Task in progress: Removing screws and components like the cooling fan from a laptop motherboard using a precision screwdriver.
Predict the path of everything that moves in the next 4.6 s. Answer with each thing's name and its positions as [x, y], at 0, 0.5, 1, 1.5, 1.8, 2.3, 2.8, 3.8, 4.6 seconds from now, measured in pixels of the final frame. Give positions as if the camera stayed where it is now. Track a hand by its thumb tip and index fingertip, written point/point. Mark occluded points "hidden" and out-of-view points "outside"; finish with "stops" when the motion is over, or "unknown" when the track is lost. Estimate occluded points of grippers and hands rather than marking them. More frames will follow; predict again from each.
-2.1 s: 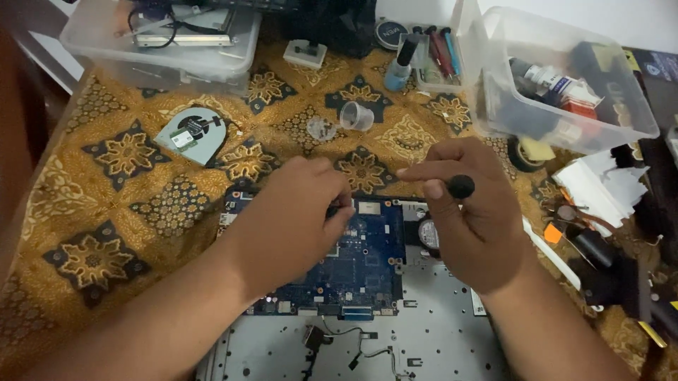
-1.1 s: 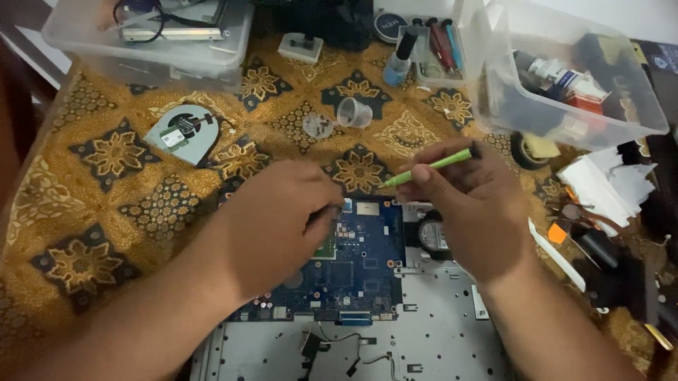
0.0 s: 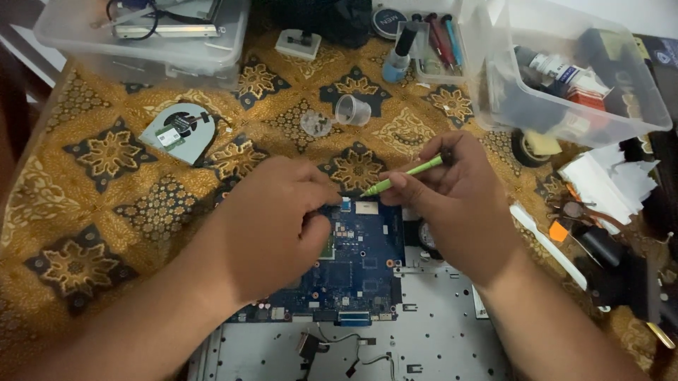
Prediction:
green precision screwdriver with black cap: [405, 175] [407, 175] [406, 177] [407, 178] [407, 178] [408, 178] [409, 178] [412, 187] [409, 187]
right hand: [398, 177]/[421, 164] [400, 175]/[423, 162] [399, 180]/[423, 166] [401, 178]/[423, 167] [399, 180]/[420, 168] [398, 180]/[420, 167] [399, 180]/[420, 168] [401, 193]/[420, 180] [398, 193]/[414, 183]

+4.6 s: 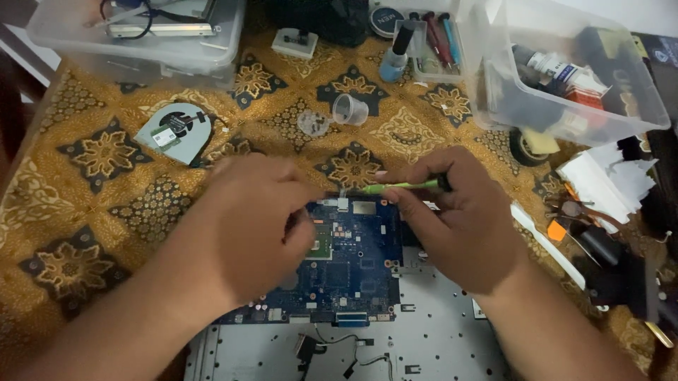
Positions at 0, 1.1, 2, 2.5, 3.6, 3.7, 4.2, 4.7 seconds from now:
left hand: [308, 213]/[327, 193] [319, 221]/[336, 204] [322, 220]/[339, 199] [320, 221]/[337, 200] [290, 333]/[321, 175] [288, 333]/[319, 173] [283, 334]/[314, 170] [284, 335]/[313, 175]
right hand: [394, 193]/[410, 182] [395, 185]/[405, 178] [399, 184]/[408, 174] [395, 182]/[405, 178] [401, 299]/[403, 202] [412, 282]/[405, 196] [416, 266]/[421, 188] [429, 240]/[434, 212]

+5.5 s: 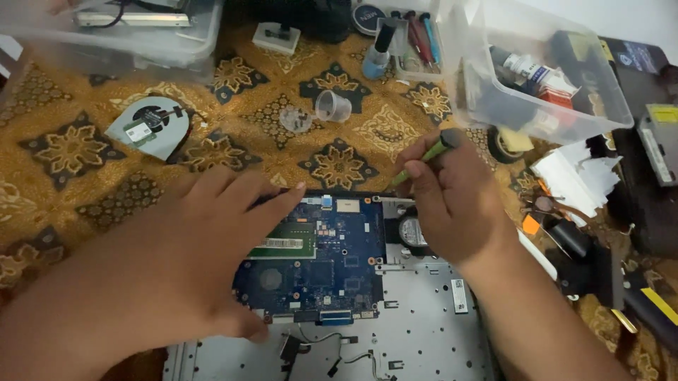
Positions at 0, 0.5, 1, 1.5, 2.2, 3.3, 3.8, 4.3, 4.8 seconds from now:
green precision screwdriver with black cap: [422, 162] [417, 162] [417, 162] [410, 175] [413, 162] [398, 163] [419, 167] [420, 155] [421, 162]
left hand: [270, 341]/[301, 185] [270, 336]/[305, 180] [305, 281]/[314, 173] [391, 197]/[371, 215] [408, 194]/[373, 190] [405, 189]/[384, 186] [403, 192]/[368, 188] [400, 190]/[394, 192] [410, 192]/[387, 189]
right hand: [419, 163]/[407, 163] [414, 161]/[399, 168] [399, 168]/[419, 166] [413, 173]/[425, 159] [413, 167]/[404, 162] [389, 183]/[410, 178] [397, 170]/[408, 163] [423, 160]/[406, 149] [399, 172]/[409, 163]

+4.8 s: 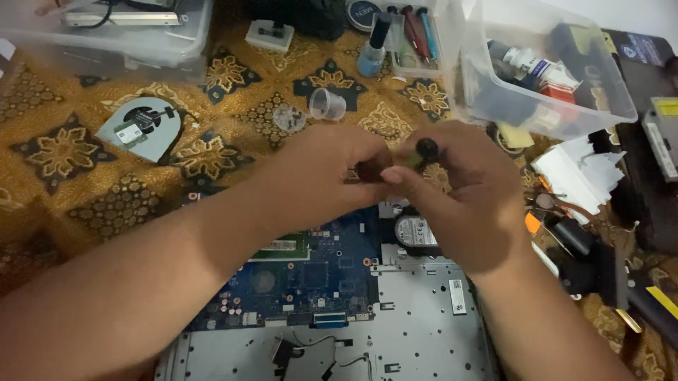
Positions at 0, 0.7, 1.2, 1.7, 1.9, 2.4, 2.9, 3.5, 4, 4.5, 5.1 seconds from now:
green precision screwdriver with black cap: [414, 159] [409, 157] [417, 163] [414, 170] [428, 160] [430, 152] [427, 151] [441, 145] [461, 136] [458, 151] [408, 228]
left hand: [404, 190]/[380, 186] [397, 191]/[376, 188] [366, 203]/[356, 207] [376, 199]/[367, 201] [374, 198]/[371, 196] [361, 183]/[376, 190] [358, 183]/[373, 199] [384, 193]/[381, 191] [299, 96]/[292, 103] [330, 119]/[302, 166] [368, 228]/[335, 210]
right hand: [391, 169]/[402, 159] [389, 173]/[403, 185] [405, 171]/[418, 117] [415, 173]/[400, 107] [426, 162]/[434, 87] [429, 148]/[436, 102] [423, 147]/[430, 109] [448, 132]/[457, 102] [472, 123]/[488, 94] [457, 132]/[470, 111] [396, 232]/[396, 219]

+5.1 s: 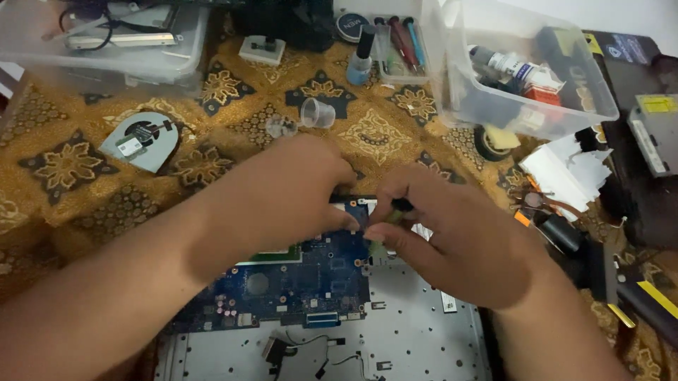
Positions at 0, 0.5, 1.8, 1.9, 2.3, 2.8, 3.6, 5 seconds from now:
left hand: [355, 228]/[323, 212] [357, 224]/[317, 206] [403, 260]/[369, 243] [384, 266]/[382, 242] [400, 266]/[364, 239] [369, 251]/[354, 247] [371, 252]/[352, 249] [358, 257]/[337, 261]
right hand: [376, 229]/[377, 218] [379, 224]/[381, 219] [388, 226]/[393, 202] [393, 240]/[387, 216] [392, 227]/[393, 214] [389, 229]/[361, 208] [386, 224]/[359, 182] [393, 238]/[384, 191]

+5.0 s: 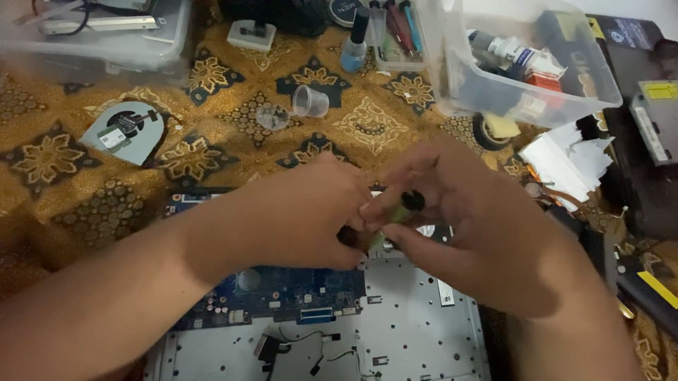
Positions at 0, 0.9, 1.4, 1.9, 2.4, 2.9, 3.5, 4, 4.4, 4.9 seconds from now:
green precision screwdriver with black cap: [393, 220] [390, 227] [382, 236] [383, 228] [387, 228] [396, 221] [407, 216] [450, 155] [454, 154] [459, 152]
left hand: [356, 252]/[334, 256] [363, 253]/[335, 250] [367, 255]/[328, 259] [358, 258]/[343, 259] [361, 256]/[335, 253] [366, 258]/[338, 252] [361, 253]/[326, 262] [362, 257]/[333, 270] [361, 251]/[328, 267] [364, 255]/[337, 262]
right hand: [392, 233]/[382, 184] [391, 232]/[387, 196] [402, 232]/[394, 214] [398, 224]/[388, 203] [376, 239]/[381, 212] [377, 213]/[381, 187] [403, 213]/[408, 117] [457, 134]/[527, 44] [458, 134]/[530, 46] [468, 129]/[541, 42]

